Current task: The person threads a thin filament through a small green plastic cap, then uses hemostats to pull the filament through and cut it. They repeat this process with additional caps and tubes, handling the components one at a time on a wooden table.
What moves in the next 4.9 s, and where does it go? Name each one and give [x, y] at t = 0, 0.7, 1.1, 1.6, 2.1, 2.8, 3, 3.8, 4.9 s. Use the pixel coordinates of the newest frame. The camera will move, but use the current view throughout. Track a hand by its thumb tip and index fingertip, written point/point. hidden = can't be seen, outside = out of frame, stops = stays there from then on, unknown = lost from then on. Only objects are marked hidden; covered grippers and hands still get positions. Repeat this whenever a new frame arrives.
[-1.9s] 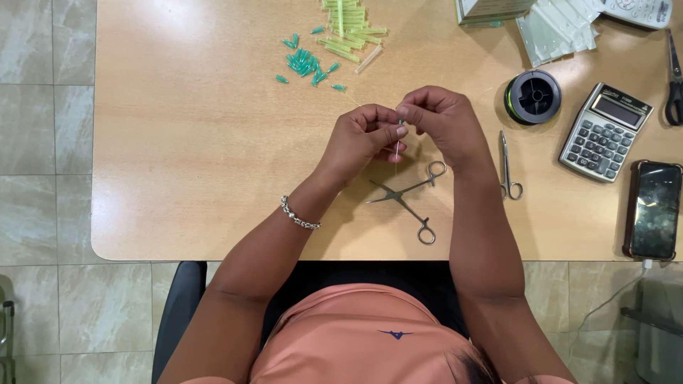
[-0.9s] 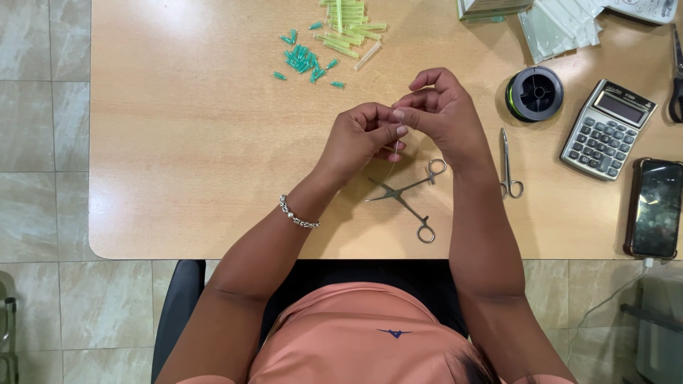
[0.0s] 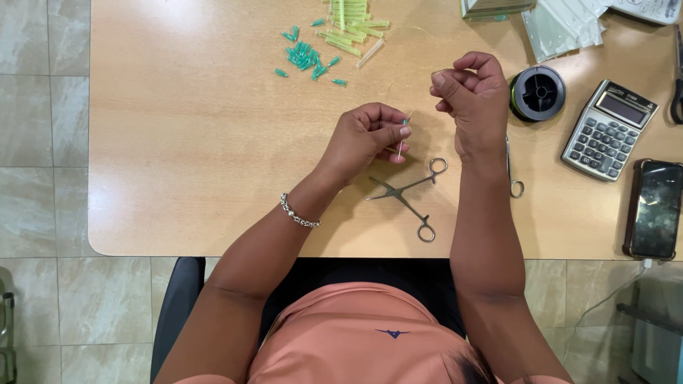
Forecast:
steel curved hemostat: [402, 195] [402, 195] [402, 195] [402, 195] [402, 195] [401, 202] [404, 200] [426, 196] [387, 124]
green plastic needle hub: [406, 123] [400, 119] [400, 120] [398, 119] [398, 117] [389, 106] [393, 105] [385, 93] [382, 85]
thin metal needle: [400, 150] [396, 146] [395, 147] [394, 145] [397, 133] [402, 115] [409, 116] [405, 97] [399, 84]
thin yellow-green filament: [414, 107] [403, 113] [389, 168] [389, 166] hidden hidden hidden [303, 97] [303, 85]
left hand: [409, 132]/[405, 123] [404, 127]/[400, 119] [404, 126]/[400, 119] [403, 125]/[399, 119] [403, 126]/[399, 117] [384, 101]/[382, 99] [386, 98]/[382, 97] [376, 91]/[374, 90] [377, 86]/[374, 83]
right hand: [435, 76]/[460, 67] [407, 98]/[413, 102] [396, 110]/[404, 107] [399, 106]/[402, 107] [398, 104]/[402, 107] [421, 227]/[427, 184] [428, 215]/[437, 190] [430, 215]/[442, 191] [368, 166]/[377, 166]

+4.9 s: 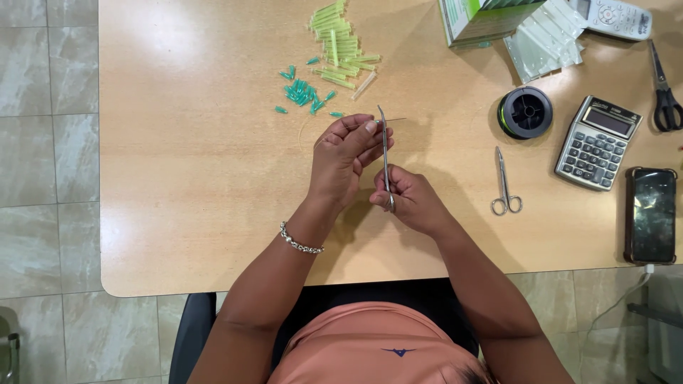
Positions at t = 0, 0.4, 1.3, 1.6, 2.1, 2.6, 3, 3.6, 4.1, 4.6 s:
steel curved hemostat: [385, 153] [385, 154] [393, 162] [386, 157] [394, 159] [383, 201] stops
green plastic needle hub: [379, 122] [378, 125] [386, 135] [379, 130] [369, 120] [359, 111] [380, 129] [395, 137] [310, 108] [38, 127]
thin metal needle: [395, 119] [395, 121] [399, 133] [400, 129] [404, 135] [378, 102] [402, 123] [447, 116] hidden hidden
thin yellow-green filament: [303, 126] [325, 127] [348, 139] hidden hidden hidden hidden [408, 136] hidden hidden
left hand: [373, 123]/[370, 119] [374, 125]/[376, 124] [383, 134]/[390, 138] [380, 133]/[382, 136] [382, 133]/[386, 134] [351, 116]/[362, 111] [375, 130]/[385, 130] [390, 138]/[392, 142] [307, 111]/[309, 105] [38, 131]/[41, 132]
right hand: [370, 196]/[378, 193] [370, 197]/[379, 194] [399, 214]/[389, 214] [365, 198]/[380, 194] [382, 211]/[382, 203] [405, 239]/[407, 191] [392, 159]/[399, 141] [424, 119]/[424, 125] [569, 87]/[569, 91] [586, 88]/[585, 91]

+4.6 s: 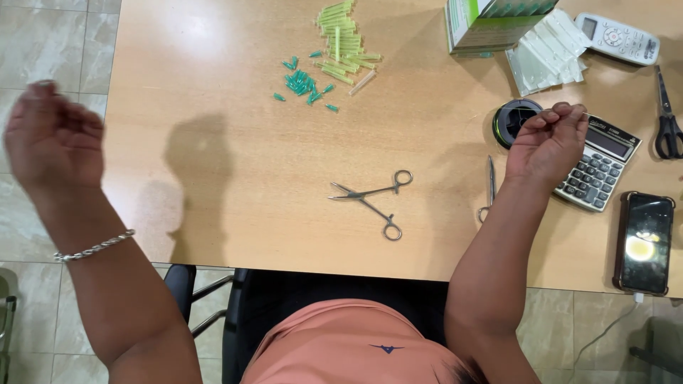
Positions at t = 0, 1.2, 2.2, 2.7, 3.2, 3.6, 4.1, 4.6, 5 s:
thin metal needle: hidden hidden [384, 142] [384, 143] [386, 143] [390, 147] stops
thin yellow-green filament: hidden [417, 217] [411, 183] [408, 193] [411, 187] [408, 193] stops
left hand: [44, 88]/[48, 89] [399, 153]/[406, 153] [383, 149]/[383, 141] [387, 153]/[382, 146] [386, 150]/[385, 141] [387, 154]/[387, 148] stops
right hand: [578, 107]/[577, 110] [401, 133]/[407, 133] [393, 133]/[391, 127] [389, 140]/[390, 140] [394, 134]/[394, 133] [398, 136]/[397, 134] [398, 138]/[397, 138] stops

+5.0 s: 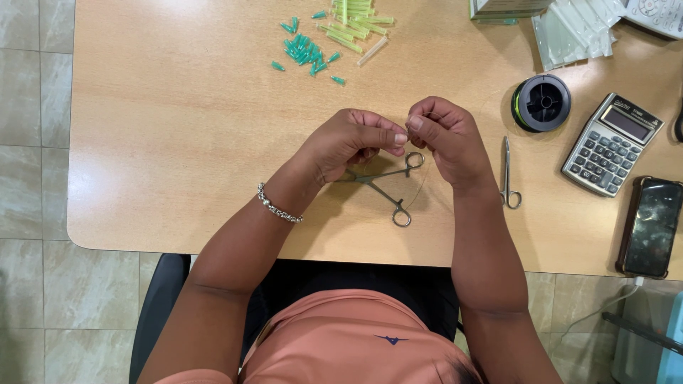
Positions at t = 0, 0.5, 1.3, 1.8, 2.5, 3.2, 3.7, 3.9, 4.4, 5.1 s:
steel curved hemostat: [374, 181] [374, 181] [374, 181] [374, 181] [374, 181] [374, 181] [374, 181] [374, 181] [367, 185] [428, 186]
thin metal needle: [409, 135] [409, 137] [409, 136] [410, 136] [409, 140] [410, 139] [309, 61] [256, 20] [302, 45] [359, 76]
thin yellow-green filament: [422, 183] [423, 184] [422, 184] [423, 184] [423, 182] [426, 180] [391, 155] [375, 144] [333, 113] [253, 94]
left hand: [403, 141]/[403, 136] [405, 143]/[405, 137] [404, 143]/[405, 138] [404, 143]/[405, 138] [403, 147]/[406, 140] [404, 146]/[407, 140] [311, 70]/[316, 61] [260, 35]/[267, 28] [329, 73]/[335, 62] [357, 92]/[362, 86]
right hand: [413, 120]/[410, 122] [415, 116]/[413, 119] [415, 115]/[413, 118] [421, 116]/[418, 115] [419, 123]/[418, 118] [426, 117]/[427, 116] [448, 105]/[449, 98] [432, 169]/[427, 147] [400, 225]/[394, 180] [386, 230]/[414, 193]

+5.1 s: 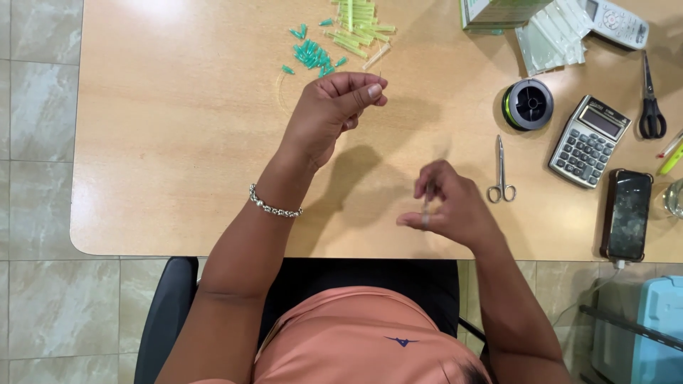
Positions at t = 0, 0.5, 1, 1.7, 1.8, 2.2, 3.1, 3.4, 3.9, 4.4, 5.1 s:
steel curved hemostat: [432, 183] [396, 106] [396, 105] [394, 105] [394, 105] [394, 104] [399, 108] [391, 116] [400, 108] [396, 109] [393, 108]
thin metal needle: [381, 77] [390, 84] [392, 87] [388, 84] [389, 84] [389, 83] [387, 83] [374, 69] [395, 88] [391, 88] [388, 86]
thin yellow-green filament: [280, 94] [277, 85] [281, 81] [277, 86] [277, 85] [277, 85] [281, 89] [395, 31] [280, 77] stops
left hand: [379, 91]/[382, 86] [382, 90]/[383, 83] [385, 97]/[388, 89] [376, 96]/[385, 88] [377, 96]/[386, 87] [376, 95]/[385, 86] [375, 93]/[383, 87] [372, 78]/[377, 71] [388, 97]/[393, 90] [384, 99]/[391, 89] [379, 96]/[386, 86]
right hand: [399, 224]/[424, 188] [447, 152]/[374, 153] [448, 151]/[382, 158] [439, 150]/[392, 162] [441, 150]/[392, 161] [432, 151]/[395, 164] [434, 153]/[388, 167] [436, 158]/[373, 168] [452, 144]/[388, 165] [444, 143]/[394, 167] [431, 143]/[396, 169]

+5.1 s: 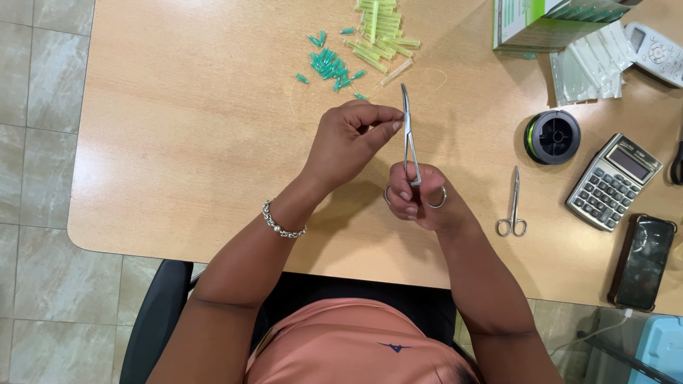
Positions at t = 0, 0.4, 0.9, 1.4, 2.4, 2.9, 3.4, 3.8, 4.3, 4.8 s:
steel curved hemostat: [409, 135] [407, 136] [410, 137] [409, 136] [414, 140] [422, 206] [409, 212] stops
thin metal needle: [406, 114] [404, 115] [406, 116] [405, 116] [410, 121] [400, 112] [406, 124] [413, 137] [413, 147] hidden
thin yellow-green filament: [292, 98] [293, 99] [292, 99] [291, 100] [294, 102] [439, 75] [424, 93] [429, 91] [414, 144] [320, 194]
left hand: [395, 123]/[403, 113] [394, 124]/[402, 114] [393, 126]/[404, 115] [393, 128]/[404, 115] [396, 131]/[406, 119] [395, 127]/[399, 117] [405, 140]/[405, 127] [412, 152]/[414, 141] [408, 158]/[411, 151] [406, 141]/[415, 126]
right hand: [444, 179]/[405, 196] [441, 179]/[404, 198] [448, 178]/[407, 199] [445, 180]/[407, 200] [458, 177]/[408, 202] [418, 252]/[438, 202] [435, 252]/[433, 186] [419, 138]/[417, 130] [421, 136]/[421, 143] [413, 137]/[423, 149]

